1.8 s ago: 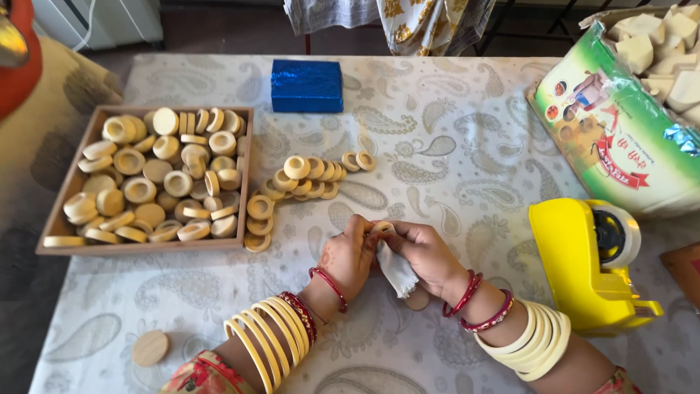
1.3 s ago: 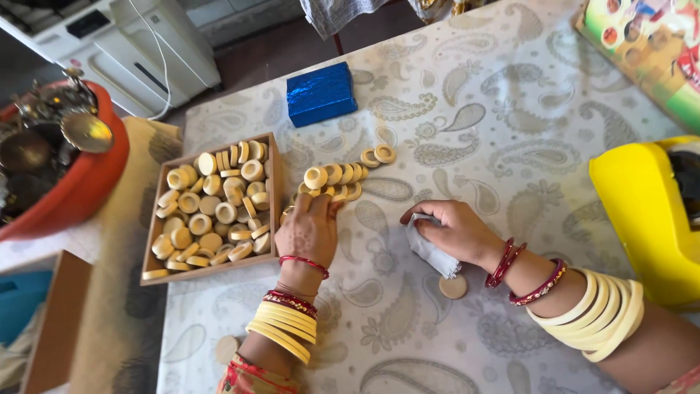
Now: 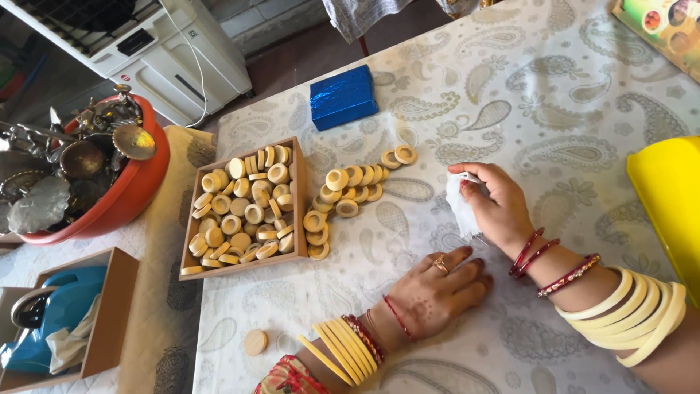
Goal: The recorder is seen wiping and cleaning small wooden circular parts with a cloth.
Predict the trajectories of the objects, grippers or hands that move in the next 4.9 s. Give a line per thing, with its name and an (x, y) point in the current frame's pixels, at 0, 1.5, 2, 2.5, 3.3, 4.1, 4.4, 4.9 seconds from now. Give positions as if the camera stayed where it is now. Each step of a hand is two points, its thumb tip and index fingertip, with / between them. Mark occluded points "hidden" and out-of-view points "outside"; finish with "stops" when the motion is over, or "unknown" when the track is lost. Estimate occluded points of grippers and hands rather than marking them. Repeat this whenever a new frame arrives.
small white cloth: (462, 206) (445, 260) (434, 253) (437, 252) (445, 257) (443, 253) (445, 236) (452, 230)
round wooden disc: hidden (430, 257) (423, 252) (430, 236) (435, 233) (436, 231) (436, 230) (433, 226)
left hand: (472, 304)/(484, 286) (426, 277)/(425, 243) (422, 270)/(415, 244) (423, 259)/(434, 223) (428, 249)/(430, 219) (432, 250)/(442, 227) (426, 243)/(432, 229) (424, 239)/(421, 230)
right hand: (464, 185)/(454, 170) (444, 271)/(438, 255) (439, 255)/(425, 243) (446, 248)/(423, 237) (441, 240)/(430, 238) (431, 247)/(418, 241) (451, 236)/(420, 204) (445, 237)/(428, 210)

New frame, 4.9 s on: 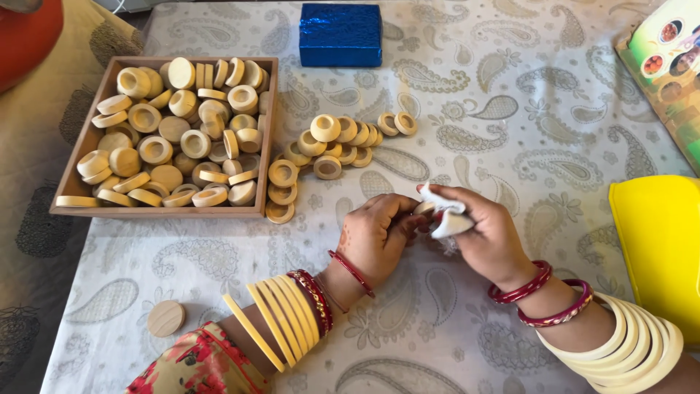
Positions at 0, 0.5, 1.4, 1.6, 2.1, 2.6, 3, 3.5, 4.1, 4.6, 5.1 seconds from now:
small white cloth: (446, 217) (446, 216) (433, 231) (426, 227) (422, 224) (418, 219) (415, 214) (448, 183) (430, 219) (413, 252) (444, 208)
round wooden disc: (423, 208) (423, 210) (411, 215) (345, 176) (310, 175) (277, 175) stops
round wooden disc: (166, 318) (166, 318) (166, 318) (166, 318) (166, 318) (166, 318) (166, 318) (406, 267) hidden hidden (415, 247)
left hand: (416, 221)/(414, 210) (421, 224)/(414, 217) (407, 220)/(401, 202) (348, 180)/(326, 176) (301, 174)/(289, 165) (284, 178)/(254, 175) (194, 319)/(170, 274) (410, 286)/(409, 244) (399, 248)/(401, 190) (410, 253)/(417, 218) (418, 239)/(399, 225)
right hand: (434, 223)/(426, 190) (434, 226)/(420, 190) (429, 240)/(412, 204) (423, 231)/(406, 207) (431, 235)/(405, 204) (423, 231)/(399, 202) (421, 222)/(396, 199) (446, 191)/(455, 166) (440, 258)/(408, 230) (441, 255)/(419, 244) (447, 216)/(444, 195)

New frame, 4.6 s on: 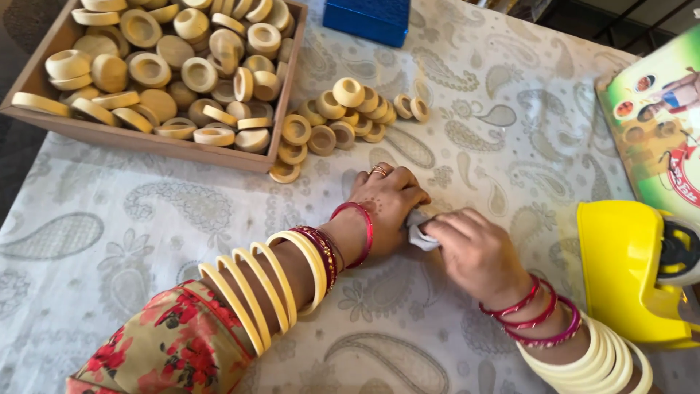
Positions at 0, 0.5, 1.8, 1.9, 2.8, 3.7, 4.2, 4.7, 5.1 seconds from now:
small white cloth: (421, 231) (456, 192) (447, 177) (417, 208) (426, 206) (435, 191) (448, 199) (435, 210) (435, 203)
round wooden disc: hidden (426, 225) (408, 195) hidden hidden hidden (437, 200) (359, 137) (331, 147)
left hand: (414, 233)/(426, 199) (430, 219)/(408, 203) (407, 206)/(405, 181) (401, 201)/(402, 179) (410, 215)/(418, 192) (438, 222)/(430, 203) (435, 220)/(444, 185) (364, 153)/(377, 138) (334, 131)/(341, 125)
right hand: (448, 238)/(430, 224) (458, 200)/(459, 180) (472, 181)/(445, 168) (427, 209)/(423, 186) (444, 222)/(430, 173) (448, 207)/(437, 186) (448, 203)/(447, 193) (432, 206)/(429, 196) (432, 206)/(429, 198)

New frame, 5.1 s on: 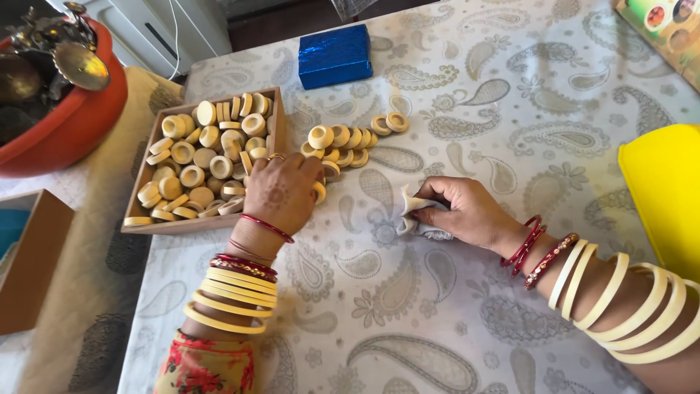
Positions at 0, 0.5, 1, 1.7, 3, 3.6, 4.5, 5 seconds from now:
small white cloth: (418, 213) (418, 214) (419, 215) (425, 212) (424, 206) (425, 206) (441, 194) (420, 221)
round wooden disc: hidden hidden hidden hidden hidden (421, 275) (437, 279) (437, 279)
left hand: (310, 181)/(315, 174) (311, 191)/(316, 178) (181, 150)/(159, 141) (233, 160)/(205, 128) (223, 139)/(210, 141) (412, 293)/(412, 280) (405, 254)/(415, 227) (394, 189)/(397, 194)
right hand: (414, 217)/(412, 210) (413, 218)/(413, 212) (422, 218)/(420, 208) (425, 213)/(417, 206) (424, 206)/(418, 198) (425, 213)/(419, 204) (444, 189)/(438, 167) (367, 281)/(338, 267)

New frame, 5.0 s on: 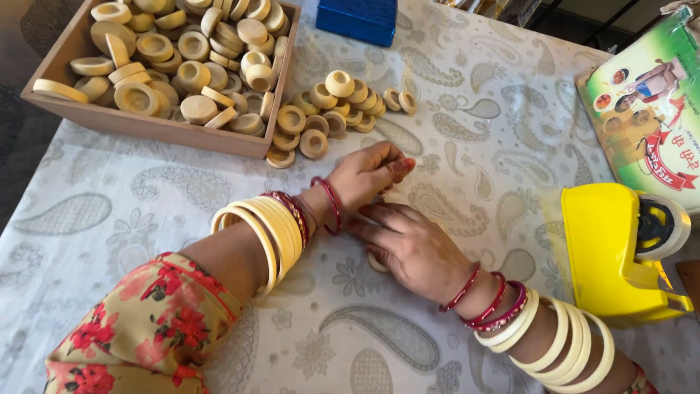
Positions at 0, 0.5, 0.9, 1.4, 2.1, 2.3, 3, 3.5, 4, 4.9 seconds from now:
small white cloth: (425, 200) (402, 222) (414, 215) (443, 185) (426, 177) (426, 171) (432, 196) (432, 190) (422, 200) (423, 194)
round wooden disc: hidden hidden hidden (399, 207) (423, 188) (430, 183) (420, 178) (413, 175) (412, 171) (417, 183)
left hand: (411, 163)/(405, 170) (393, 178)/(397, 165) (395, 186)/(398, 177) (406, 231)/(406, 199) (417, 198)/(416, 190) (421, 194)/(421, 179) (416, 191)/(419, 176) (409, 185)/(423, 160) (407, 184)/(418, 160) (409, 180)/(414, 191)
right hand: (377, 245)/(351, 225) (414, 253)/(397, 241) (407, 224)/(405, 215) (461, 173)/(445, 156) (433, 201)/(420, 164) (437, 195)/(427, 160) (434, 194)/(442, 185) (440, 200)/(437, 175) (430, 202)/(432, 187) (445, 192)/(426, 174)

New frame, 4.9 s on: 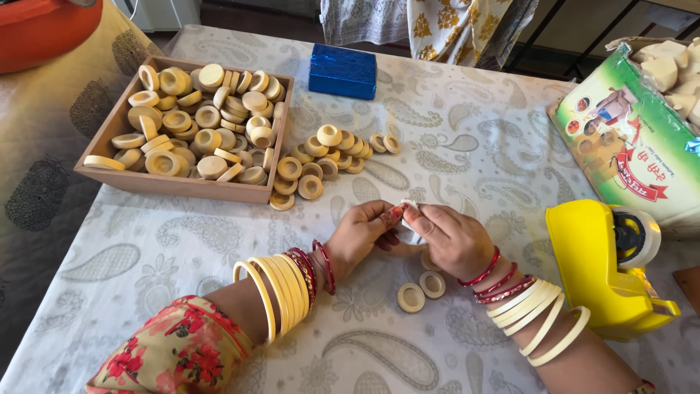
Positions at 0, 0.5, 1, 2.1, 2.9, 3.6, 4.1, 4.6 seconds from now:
small white cloth: (408, 225) (417, 225) (422, 219) (412, 205) (412, 208) (414, 205) (429, 200) (409, 225)
round wooden disc: (404, 215) (407, 221) hidden hidden hidden (290, 206) stops
left hand: (397, 213)/(403, 223) (407, 233)/(401, 224) (413, 235)/(408, 219) (304, 137)/(298, 116) (294, 204)/(296, 196) (440, 331)/(460, 298) (401, 254)/(411, 243) (379, 219)/(387, 206)
right hand: (428, 222)/(408, 206) (422, 234)/(406, 200) (428, 234)/(407, 194) (412, 210)/(403, 192) (409, 211)/(399, 194) (415, 209)/(402, 194) (431, 203)/(418, 193) (426, 237)/(406, 210)

